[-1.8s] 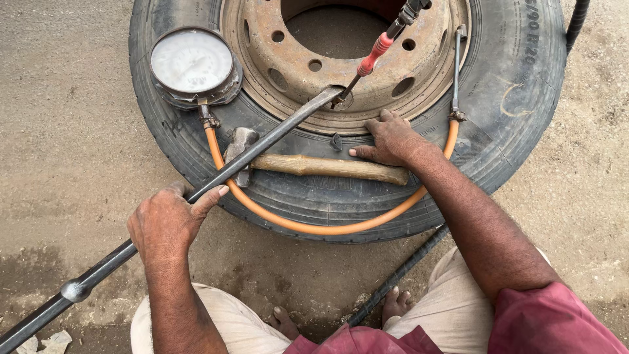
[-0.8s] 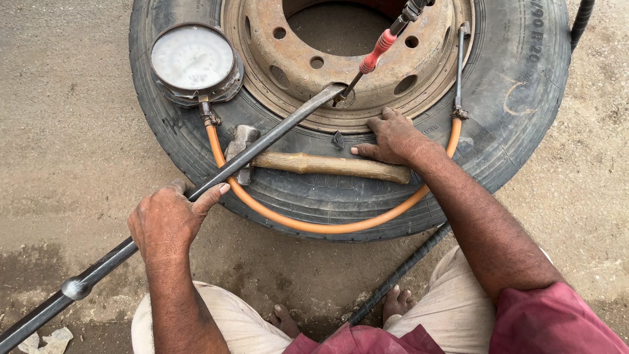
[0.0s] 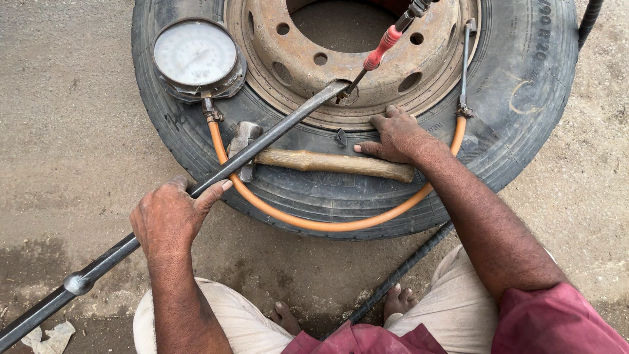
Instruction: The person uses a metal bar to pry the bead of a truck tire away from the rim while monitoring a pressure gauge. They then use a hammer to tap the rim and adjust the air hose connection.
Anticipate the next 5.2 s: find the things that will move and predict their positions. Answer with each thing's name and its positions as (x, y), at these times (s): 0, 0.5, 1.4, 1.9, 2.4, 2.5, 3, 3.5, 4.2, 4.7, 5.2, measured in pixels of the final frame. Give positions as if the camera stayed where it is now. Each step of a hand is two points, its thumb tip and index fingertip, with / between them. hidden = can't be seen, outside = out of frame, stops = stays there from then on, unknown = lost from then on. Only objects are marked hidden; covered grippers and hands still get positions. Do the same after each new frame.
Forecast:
long steel pry bar: (211, 179) (212, 179) (212, 180) (212, 180) (212, 181) (212, 181) (213, 179) (212, 180) (213, 164) (187, 177) (194, 178)
left hand: (231, 192)/(190, 201) (231, 192)/(191, 201) (231, 193)/(192, 204) (231, 193)/(193, 205) (230, 192)/(191, 200) (231, 193)/(190, 202) (230, 192)/(190, 204) (231, 192)/(190, 198) (227, 177)/(194, 199) (199, 187)/(165, 204) (205, 189)/(168, 205)
right hand: (355, 151)/(375, 121) (355, 150)/(376, 123) (356, 151)/(376, 123) (355, 151)/(374, 123) (355, 151)/(374, 123) (355, 151)/(374, 123) (355, 150)/(374, 123) (355, 151)/(373, 122) (347, 139)/(367, 116) (348, 137)/(364, 113) (355, 138)/(372, 114)

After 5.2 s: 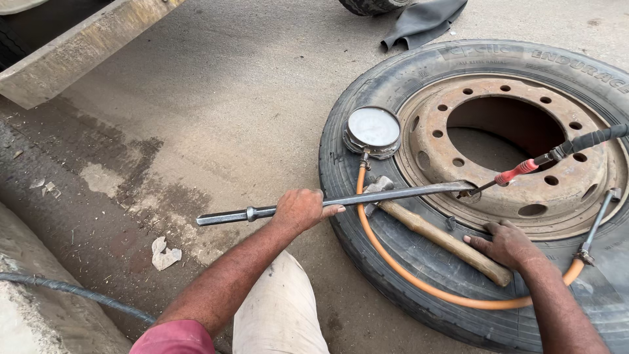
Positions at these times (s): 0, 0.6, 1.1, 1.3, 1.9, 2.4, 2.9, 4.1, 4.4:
right hand: (466, 239)/(487, 229) (465, 240)/(485, 231) (467, 243)/(490, 235) (474, 252)/(466, 237) (463, 245)/(482, 236) (462, 238)/(482, 235) (464, 233)/(482, 239) (463, 236)/(481, 232) (462, 236)/(481, 233)

